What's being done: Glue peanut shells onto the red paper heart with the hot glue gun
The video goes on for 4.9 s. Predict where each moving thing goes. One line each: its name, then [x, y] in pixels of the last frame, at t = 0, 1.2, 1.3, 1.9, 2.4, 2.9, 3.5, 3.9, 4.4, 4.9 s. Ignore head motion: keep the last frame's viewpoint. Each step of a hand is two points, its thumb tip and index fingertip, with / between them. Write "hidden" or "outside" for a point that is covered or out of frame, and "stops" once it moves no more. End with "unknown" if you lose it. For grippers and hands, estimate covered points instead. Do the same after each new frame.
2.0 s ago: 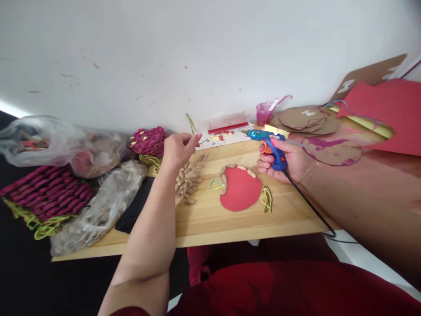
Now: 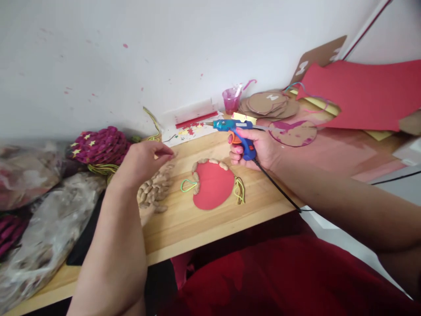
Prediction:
left hand: [172, 157]/[174, 157] [228, 169]/[234, 169] [226, 169]/[233, 168] [229, 171]/[234, 175] [230, 173]/[236, 174] [192, 157]/[197, 159] [189, 171]/[194, 163] [192, 174]/[190, 173] [207, 174]/[205, 164] [218, 171]/[226, 174]

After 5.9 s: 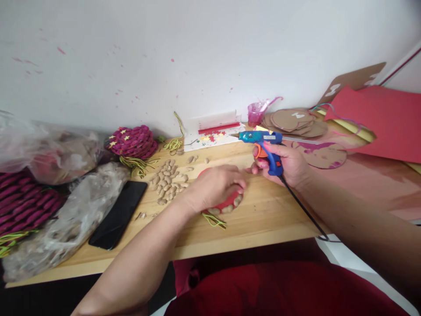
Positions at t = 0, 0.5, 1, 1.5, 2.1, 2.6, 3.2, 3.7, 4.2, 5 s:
blue hot glue gun: [266, 143] [267, 143] [266, 144] [266, 144] [266, 144] [266, 146] [261, 150] stops
red paper heart with yarn tassel: [228, 195] [229, 195] [233, 194] [236, 198] [237, 193] [244, 194] [234, 194] [240, 197] [233, 189] [233, 189]
left hand: [236, 185]/[241, 190] [211, 175]/[214, 176] [218, 172]/[225, 173] [219, 173]/[226, 177] [234, 171]/[246, 175] [249, 218]/[251, 204] [217, 190]/[222, 185] [231, 214]/[237, 191] [208, 179]/[210, 173] [185, 162]/[187, 160]
right hand: [260, 143]/[259, 150] [261, 144]/[257, 151] [260, 145]/[255, 151] [260, 145]/[257, 154] [260, 145]/[258, 154] [258, 148]/[262, 154] [254, 149]/[252, 157] [253, 152]/[253, 157] [255, 150]/[252, 159] [258, 149]/[258, 157]

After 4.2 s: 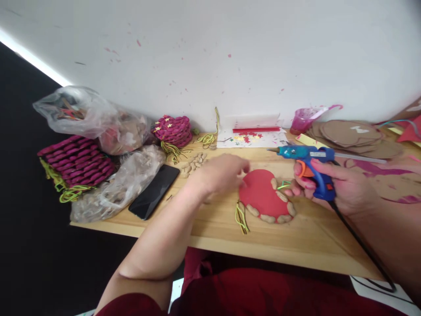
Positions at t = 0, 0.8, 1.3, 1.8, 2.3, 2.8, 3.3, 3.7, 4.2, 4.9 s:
blue hot glue gun: [314, 161] [317, 159] [317, 159] [320, 157] [316, 160] [315, 159] [319, 159] [321, 160] [327, 162] [324, 169]
small peanut shell: [240, 160] [240, 160] [240, 160] [240, 160] [240, 160] hidden hidden hidden [251, 155] [261, 156]
left hand: [241, 179]/[243, 174] [217, 158]/[218, 157] [269, 186]/[286, 200] [261, 209]/[290, 215] [250, 177]/[254, 175] [235, 158]/[242, 157] [235, 159]/[237, 161] [236, 161]/[236, 164] [256, 157]/[249, 157] [264, 157]/[255, 163]
right hand: [306, 160]/[300, 170] [310, 160]/[308, 168] [310, 158]/[309, 166] [314, 157]/[307, 164] [307, 159]/[304, 163] [308, 159]/[310, 166] [312, 158]/[310, 166] [313, 159]/[308, 163] [317, 160]/[308, 172] [310, 173]/[304, 185]

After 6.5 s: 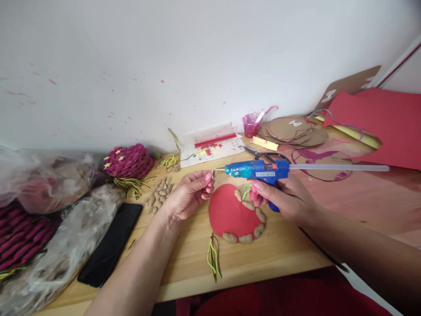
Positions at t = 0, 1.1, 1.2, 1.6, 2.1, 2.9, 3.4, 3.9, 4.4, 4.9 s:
blue hot glue gun: [264, 175] [263, 179] [262, 180] [262, 180] [262, 180] [260, 178] [263, 166] stops
small peanut shell: [213, 174] [210, 172] [210, 171] [209, 171] [209, 171] [209, 172] [232, 189] [233, 186] stops
left hand: [214, 177]/[210, 183] [213, 175]/[209, 180] [212, 174]/[208, 180] [212, 175]/[207, 181] [211, 175]/[207, 181] [211, 174]/[208, 178] [226, 188]/[230, 188] [227, 184]/[235, 186] stops
right hand: [253, 183]/[255, 195] [252, 188]/[254, 198] [251, 189]/[253, 200] [252, 189]/[256, 203] [251, 189]/[255, 203] [249, 185]/[255, 200] [251, 163]/[252, 175] stops

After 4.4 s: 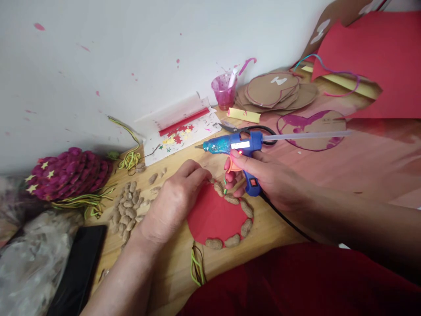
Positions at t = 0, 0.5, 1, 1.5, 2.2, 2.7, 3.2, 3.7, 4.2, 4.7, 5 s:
blue hot glue gun: [241, 150] [241, 150] [240, 150] [241, 150] [242, 148] [245, 149] [243, 146] [241, 142] [239, 143] [240, 144] [242, 141]
left hand: [202, 182]/[214, 180] [203, 181]/[215, 178] [203, 182]/[214, 181] [202, 182]/[214, 179] [193, 200]/[214, 181] [204, 198]/[212, 183] [204, 193]/[209, 184] [204, 192]/[208, 185] [204, 191]/[208, 184] [206, 190]/[211, 185] [201, 190]/[212, 185]
right hand: [224, 152]/[229, 168] [224, 151]/[230, 167] [223, 152]/[229, 168] [224, 151]/[230, 167] [229, 148]/[230, 164] [232, 148]/[232, 162] unknown

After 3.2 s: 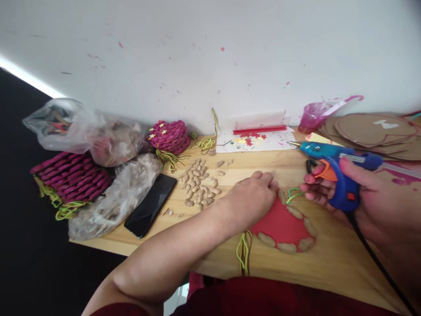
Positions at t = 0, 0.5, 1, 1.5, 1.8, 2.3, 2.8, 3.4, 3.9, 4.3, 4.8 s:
left hand: [270, 193]/[271, 189] [269, 193]/[269, 190] [270, 191]/[269, 189] [272, 191]/[271, 191] [266, 189]/[272, 191] [214, 145]/[217, 145] [204, 150]/[210, 148] [206, 151]/[209, 150] [205, 149]/[207, 149] [207, 155]/[211, 154] [215, 162]/[218, 160]

